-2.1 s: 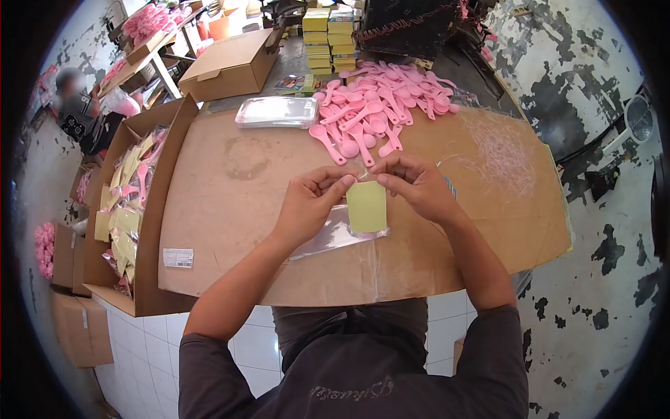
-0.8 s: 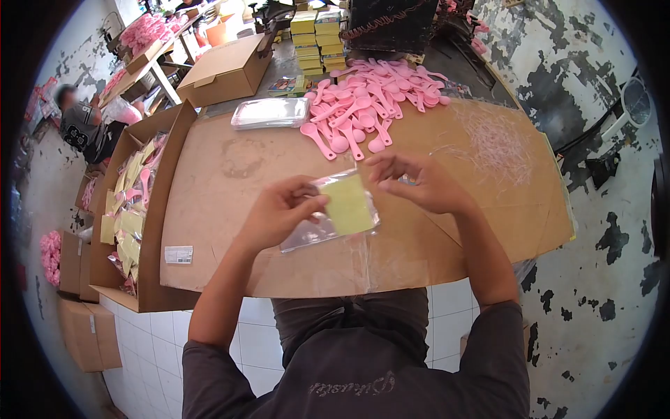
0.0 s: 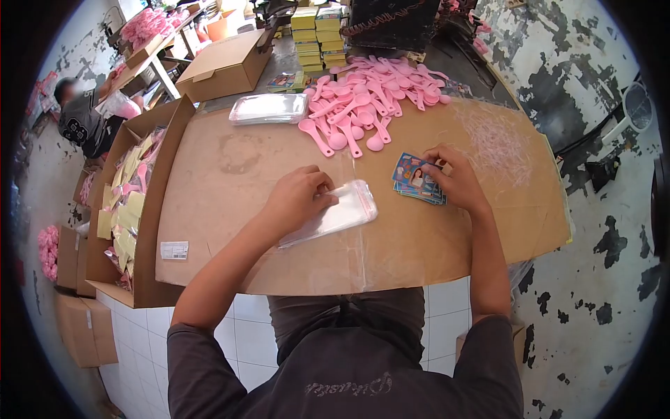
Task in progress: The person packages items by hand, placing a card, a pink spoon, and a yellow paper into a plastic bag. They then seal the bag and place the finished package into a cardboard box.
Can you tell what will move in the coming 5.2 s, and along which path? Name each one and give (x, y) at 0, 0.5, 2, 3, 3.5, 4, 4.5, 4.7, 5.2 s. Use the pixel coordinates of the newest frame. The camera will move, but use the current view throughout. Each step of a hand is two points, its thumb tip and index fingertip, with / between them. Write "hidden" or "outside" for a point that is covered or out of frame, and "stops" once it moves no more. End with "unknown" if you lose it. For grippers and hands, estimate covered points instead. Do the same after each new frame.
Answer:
clear plastic bag: (333, 214) (323, 208) (314, 224) (324, 217) (321, 214) (321, 212) (341, 214) (336, 214) (361, 176)
blue picture card with yellow back: (417, 174) (368, 211) (348, 175) (331, 191) (316, 203) (314, 196) (333, 209) (322, 209) (321, 216)
pink plastic spoon: (380, 128) (380, 128) (380, 128) (380, 128) (382, 121) (371, 170) (342, 208) (339, 207) (365, 176)
left hand: (333, 201)/(328, 187) (325, 181)/(323, 175) (341, 196)/(342, 193) (340, 188)/(343, 184) (337, 187)/(339, 180) (336, 183)/(339, 174) (347, 198)/(352, 191) (342, 195)/(351, 190) (333, 181)/(340, 152)
right hand: (425, 171)/(425, 162) (375, 215)/(368, 207) (375, 173)/(371, 158) (368, 183)/(363, 174) (384, 126)/(387, 117) (388, 146)/(388, 156) (356, 178)/(331, 160) (367, 181)/(340, 168) (378, 158)/(378, 150)

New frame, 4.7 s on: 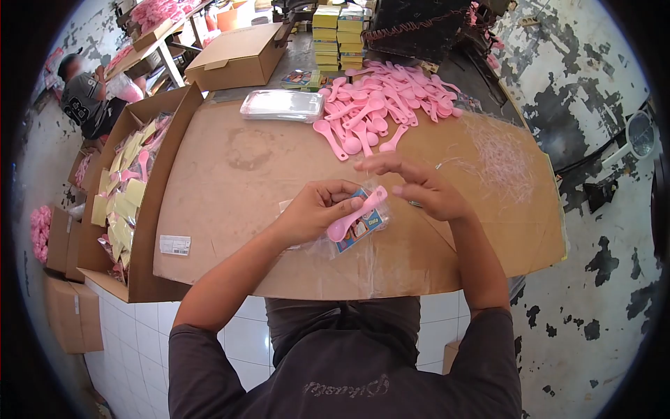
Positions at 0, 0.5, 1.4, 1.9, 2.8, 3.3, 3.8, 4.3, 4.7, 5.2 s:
clear plastic bag: (354, 221) (396, 188) (374, 221) (367, 222) (355, 212) (371, 206) (373, 212) (371, 215) (368, 207) (188, 136)
blue picture card with yellow back: (356, 220) (361, 222) (373, 227) (367, 228) (355, 216) (371, 207) (373, 213) (371, 216) (368, 208) (183, 137)
pink plastic spoon: (356, 214) (398, 193) hidden hidden hidden hidden hidden hidden hidden (210, 125)
left hand: (360, 202)/(368, 197) (356, 189)/(364, 159) (385, 188)/(389, 170) (378, 196)/(380, 174) (342, 165)/(351, 170) (353, 183)/(355, 176) (349, 190)/(360, 182) (356, 190)/(358, 180) (354, 182)/(355, 167) (190, 172)/(197, 154)
right hand: (392, 192)/(365, 176) (411, 172)/(410, 164) (407, 172)/(411, 163) (426, 148)/(430, 147) (375, 198)/(366, 180) (390, 180)/(383, 175) (396, 185)/(386, 184) (389, 193)/(384, 188) (384, 207)/(375, 186) (427, 191)/(422, 178)

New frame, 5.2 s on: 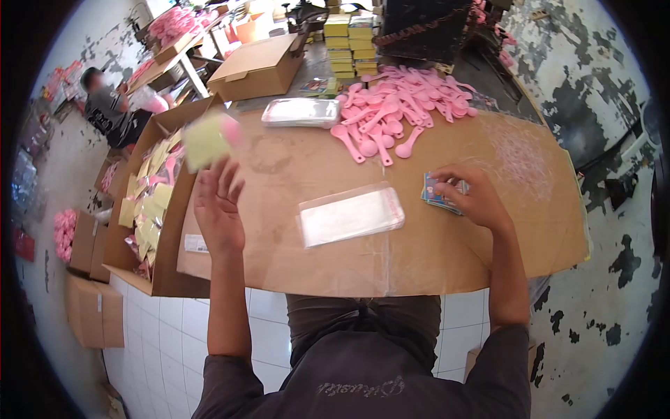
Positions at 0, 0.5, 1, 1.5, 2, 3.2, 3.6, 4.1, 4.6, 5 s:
clear plastic bag: (351, 215) (362, 215) (350, 215) (347, 231) (348, 226) (354, 218) (359, 216) (354, 220) stops
blue picture card with yellow back: (442, 191) (444, 187) (441, 185) (412, 182) (404, 176) (376, 189) (365, 202) (354, 212) stops
pink plastic spoon: (409, 142) (409, 142) (409, 142) (409, 142) (409, 142) (409, 142) (409, 142) (410, 144) (412, 171) (406, 173)
left hand: (213, 173)/(219, 158) (364, 199)/(363, 180) (351, 181)/(356, 174) (365, 188)/(371, 191) (366, 193)/(370, 187) (365, 200)/(362, 166) (368, 202)/(368, 170) (367, 200)/(370, 176) (364, 197)/(366, 183) (368, 197)/(370, 184)
right hand: (439, 189)/(435, 177) (447, 191)/(450, 174) (451, 185)/(454, 175) (425, 179)/(423, 168) (418, 169)/(416, 158) (403, 184)/(399, 174) (389, 193)/(388, 186) (417, 147)/(406, 139) (422, 168)/(418, 164) (417, 171)/(411, 166)

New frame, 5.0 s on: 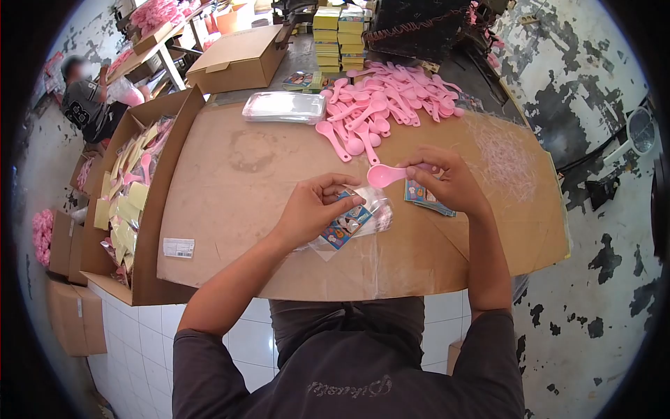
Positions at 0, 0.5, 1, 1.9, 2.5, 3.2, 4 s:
clear plastic bag: (341, 223) (341, 224) (346, 227) (381, 191) (375, 226) (362, 206) (371, 206)
blue picture card with yellow back: (345, 220) (345, 220) (348, 228) (362, 231) (374, 233) (361, 212) (371, 206)
pink plastic spoon: (396, 174) (395, 176) (382, 200) (385, 192) hidden hidden hidden
left hand: (359, 199)/(360, 185) (358, 200)/(359, 184) (364, 207)/(366, 196) (362, 219)/(374, 178) (377, 195)/(377, 171) (353, 173)/(359, 157) (356, 180)/(361, 172)
right hand: (410, 173)/(404, 168) (412, 177)/(404, 169) (386, 192)/(377, 184) (398, 178)/(396, 170) (388, 184)/(393, 171) (521, 160)/(521, 143) (384, 185)/(377, 175)

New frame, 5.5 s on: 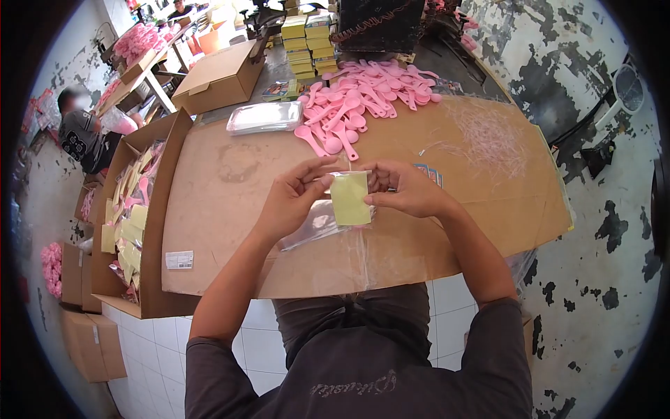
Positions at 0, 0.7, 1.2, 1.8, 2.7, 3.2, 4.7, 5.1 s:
clear plastic bag: (311, 225) (311, 225) (324, 210) (312, 212) (322, 222) (323, 225) (315, 206) (322, 212)
blue picture card with yellow back: (427, 174) (407, 177) (407, 174) (347, 209) (368, 161) (353, 189) (318, 198) (325, 208)
pink plastic spoon: (347, 141) (347, 141) (347, 141) (347, 141) (347, 141) (347, 141) (361, 153) (357, 177)
left hand: (332, 178)/(337, 165) (273, 180)/(274, 166) (334, 202)/(328, 190) (319, 185)/(321, 180) (334, 190)/(339, 194) (343, 202)/(344, 202) (327, 180)/(328, 168) (335, 189)/(338, 181)
right hand: (367, 202)/(354, 172) (421, 181)/(419, 164) (423, 171)/(421, 160) (363, 201)/(359, 194) (379, 157)/(374, 147) (361, 188)/(354, 173) (383, 148)/(377, 143) (378, 168)/(366, 158)

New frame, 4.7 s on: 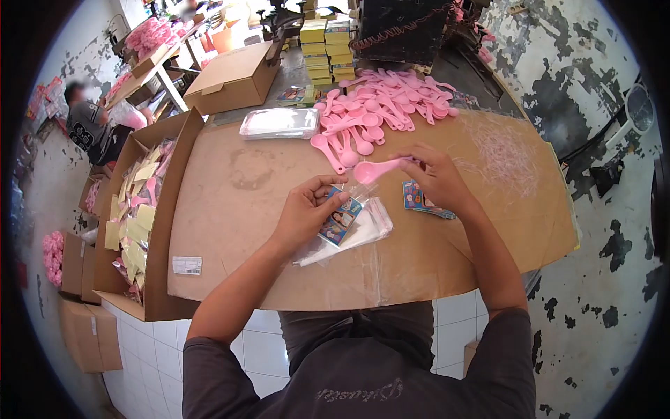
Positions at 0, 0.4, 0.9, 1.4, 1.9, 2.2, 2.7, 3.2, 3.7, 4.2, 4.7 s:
clear plastic bag: (335, 225) (341, 232) (349, 237) (374, 182) (368, 226) (365, 240) (352, 220) (354, 224) (366, 215) (368, 219) (362, 211)
blue picture card with yellow back: (339, 217) (344, 229) (351, 237) (358, 235) (369, 233) (365, 244) (353, 225) (354, 227) (366, 215) (368, 217) (362, 208)
pink plastic spoon: (381, 169) (376, 194) (345, 238) (380, 185) (367, 217) (360, 232) (351, 253) (350, 254) (362, 242) stops
left hand: (345, 195)/(346, 183) (352, 204)/(355, 196) (356, 214)/(366, 209) (367, 217)/(367, 167) (369, 198)/(376, 180) (367, 209)/(368, 192) (344, 190)/(350, 174) (344, 190)/(346, 175) (347, 194)/(354, 185) (345, 198)/(353, 190) (349, 209)/(353, 195)
right hand: (403, 165)/(397, 159) (397, 186)/(386, 175) (377, 211)/(358, 194) (395, 177)/(389, 168) (382, 185)/(381, 171) (377, 188)/(374, 180) (515, 159)/(513, 142) (366, 210)/(356, 191) (379, 189)/(372, 185) (386, 194)/(378, 192) (380, 209)/(369, 185)

